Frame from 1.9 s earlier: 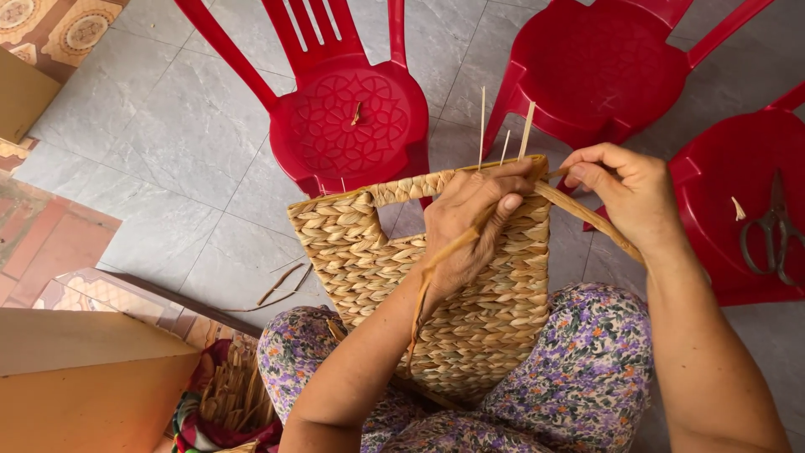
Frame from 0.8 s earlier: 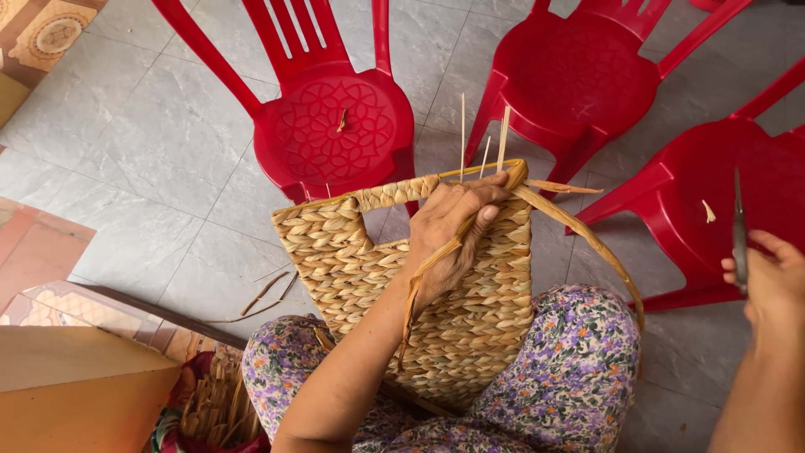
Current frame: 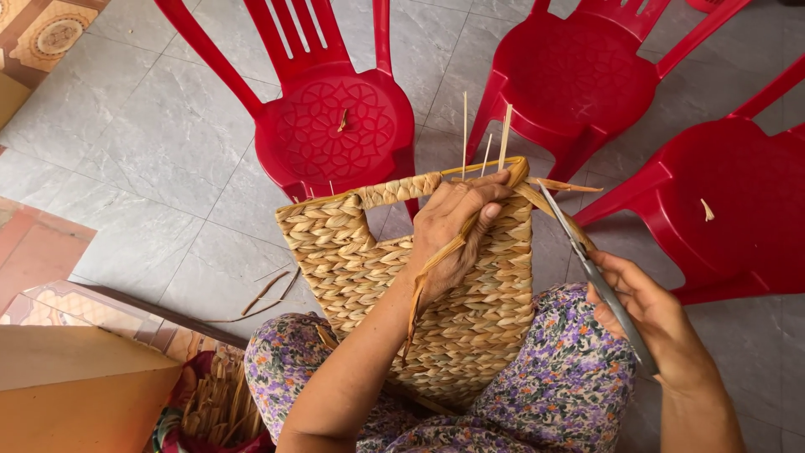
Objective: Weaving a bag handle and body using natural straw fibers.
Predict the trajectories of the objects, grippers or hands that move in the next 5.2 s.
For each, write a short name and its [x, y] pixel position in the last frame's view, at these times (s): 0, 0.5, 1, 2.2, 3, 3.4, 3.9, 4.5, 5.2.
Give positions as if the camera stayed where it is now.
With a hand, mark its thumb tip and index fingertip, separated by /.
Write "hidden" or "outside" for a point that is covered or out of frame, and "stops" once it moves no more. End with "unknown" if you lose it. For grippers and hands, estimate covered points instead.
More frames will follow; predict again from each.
dark metal scissors: [594, 272] [567, 263] [691, 205] [734, 230] stops
long pale straw strand: [579, 232] [579, 232] [579, 232] [678, 151] [417, 136] [413, 139] [424, 108] [407, 136] [426, 153]
short brown straw strand: [420, 272] [422, 274] [422, 270] [433, 287] [546, 251] [546, 251] [546, 251] [566, 267] [553, 252]
left hand: [500, 204]/[505, 190] [502, 206]/[505, 190] [501, 206]/[505, 189] [508, 228]/[516, 206] [511, 210]/[513, 170] [507, 185]/[498, 177] [520, 174]/[496, 158] [493, 179]/[484, 122] [497, 175]/[493, 163]
right hand: [604, 306]/[592, 259] [563, 290]/[564, 249] [684, 232]/[697, 209] [536, 155]/[537, 147] [555, 177]/[514, 158] [548, 168]/[505, 165] [532, 172]/[503, 166] [539, 174]/[523, 151] [531, 185]/[532, 175]

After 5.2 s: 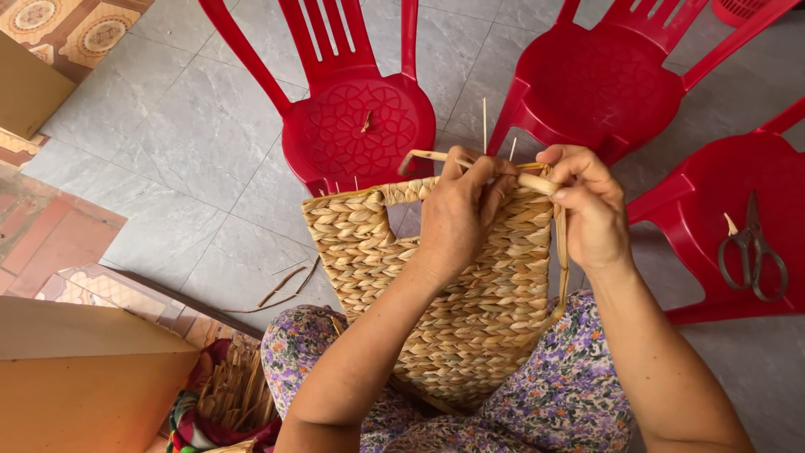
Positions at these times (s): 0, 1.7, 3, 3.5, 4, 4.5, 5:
long pale straw strand: [447, 157] hidden [441, 331] [498, 352] [464, 326] [353, 318] [457, 134]
short brown straw strand: [562, 258] [562, 258] [506, 266] [541, 251] [478, 192] [486, 194] hidden
left hand: [514, 181]/[511, 170] [537, 227]/[526, 178] [511, 214]/[511, 188] [522, 236]/[532, 206] [442, 213]/[449, 194] [463, 196]/[472, 203] [499, 176]/[498, 173]

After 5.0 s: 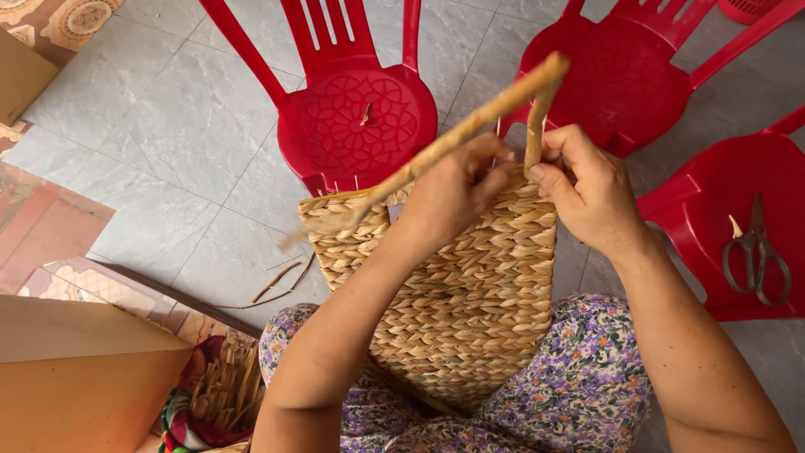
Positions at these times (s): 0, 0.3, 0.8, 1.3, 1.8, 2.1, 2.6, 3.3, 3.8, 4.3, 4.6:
long pale straw strand: [465, 128] [363, 209] [348, 206] [401, 196] [425, 200] [439, 203] [463, 208] [349, 116] [389, 132] [382, 226] [403, 286]
short brown straw strand: hidden hidden hidden [413, 168] [404, 121] [441, 175] [344, 192] [435, 264] stops
left hand: [510, 174]/[508, 170] [469, 192]/[470, 181] [466, 209]/[464, 188] [476, 206]/[456, 182] [496, 148]/[494, 137] [470, 184]/[474, 179] [436, 187]/[432, 175] [469, 208]/[443, 190] [448, 187]/[436, 179] [470, 196]/[474, 186] [480, 200]/[475, 180]
right hand: [531, 165]/[537, 156] [513, 173]/[507, 166] [515, 164]/[525, 159] [491, 175]/[492, 166] [507, 162]/[512, 154] [495, 161]/[494, 157] [490, 163]/[498, 158] [479, 174]/[483, 164] [490, 197]/[487, 180] [532, 116]/[527, 117] [485, 174]/[478, 179]

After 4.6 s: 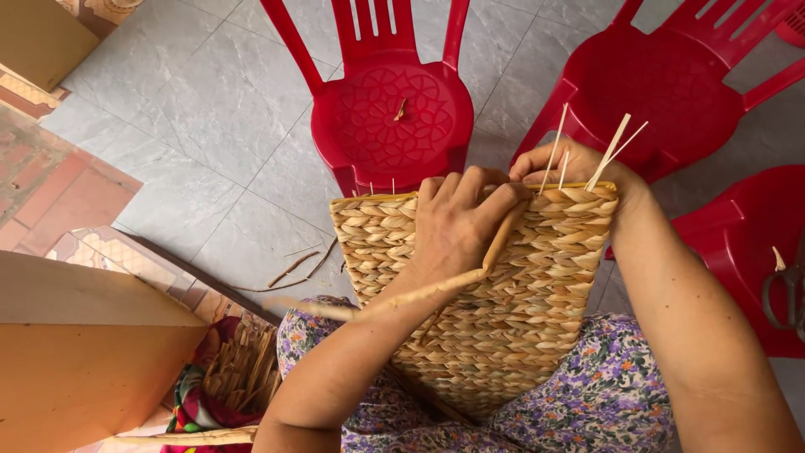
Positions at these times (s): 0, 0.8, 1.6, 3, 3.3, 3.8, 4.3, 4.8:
long pale straw strand: [434, 288] [380, 262] [482, 232] [493, 146] [503, 174] hidden hidden hidden
left hand: [521, 207]/[517, 187] [527, 220]/[526, 197] [516, 219]/[525, 197] [500, 192]/[489, 181] [504, 171]/[498, 166] [503, 200]/[496, 180] [496, 205]/[485, 166] [495, 211]/[489, 185]
right hand: [523, 181]/[514, 185] [528, 182]/[517, 186] [531, 178]/[519, 176] [556, 158]/[536, 149] [533, 177]/[514, 168] [527, 173]/[515, 165] [518, 179]/[501, 186] [500, 182]/[492, 191]

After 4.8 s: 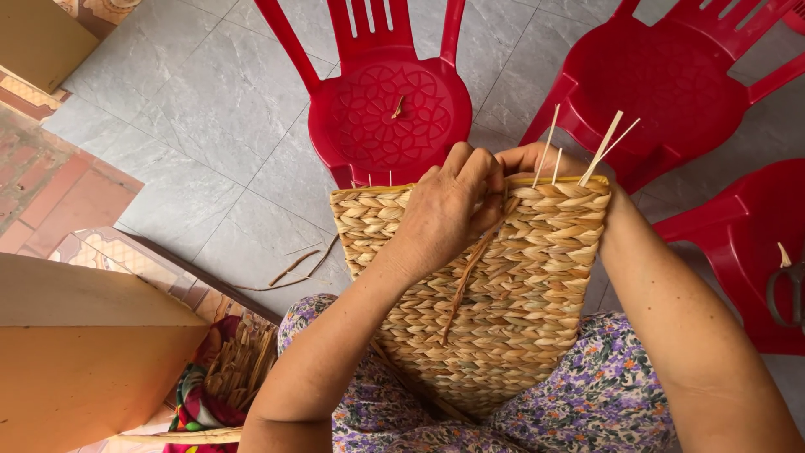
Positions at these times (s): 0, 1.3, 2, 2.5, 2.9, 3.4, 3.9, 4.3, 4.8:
long pale straw strand: hidden hidden hidden hidden hidden hidden [518, 183] [427, 214] [553, 214]
left hand: [494, 208]/[487, 181] [506, 203]/[493, 170] [500, 191]/[493, 180] [498, 199]/[482, 181] [487, 201]/[486, 169] [489, 197]/[492, 175] [504, 212]/[499, 195] [335, 230]/[338, 229] [483, 206]/[491, 204]
right hand: [499, 179]/[491, 187] [555, 167]/[531, 162] [524, 176]/[510, 171] [512, 183]/[494, 176] [504, 180]/[485, 175] [505, 179]/[495, 181] [511, 179]/[502, 179] [520, 190]/[504, 190] [533, 180]/[581, 113]

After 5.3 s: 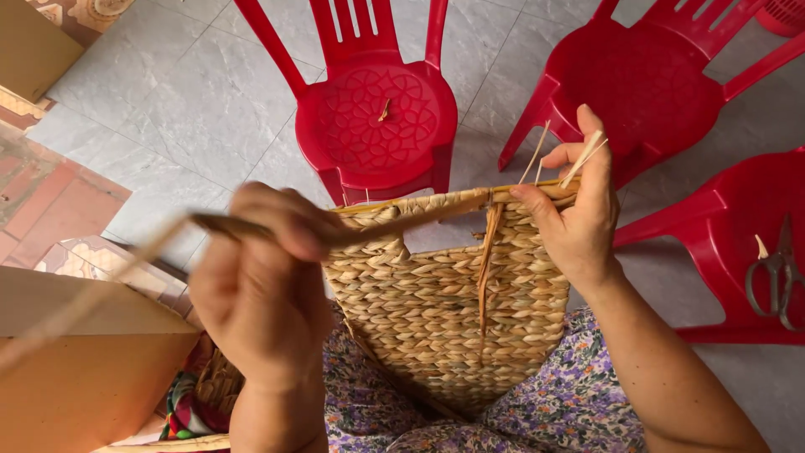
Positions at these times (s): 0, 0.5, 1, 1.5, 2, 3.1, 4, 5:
long pale straw strand: [239, 226] [681, 158] [653, 179] [565, 295] [551, 293] [540, 300] [564, 329] [523, 243]
left hand: [272, 237]/[315, 246] [526, 161]/[535, 99] [517, 207]/[502, 188] [517, 201]/[514, 191] [507, 198]/[497, 190] [502, 200]/[499, 190] [506, 197]/[496, 161] [499, 184]/[514, 182]
right hand: [513, 188]/[584, 117] [618, 181]/[601, 178] [795, 176]/[754, 187] [653, 324]/[627, 325] [583, 226]/[575, 209] [531, 215]/[526, 188] [508, 179]/[491, 182] [496, 147]/[484, 130]

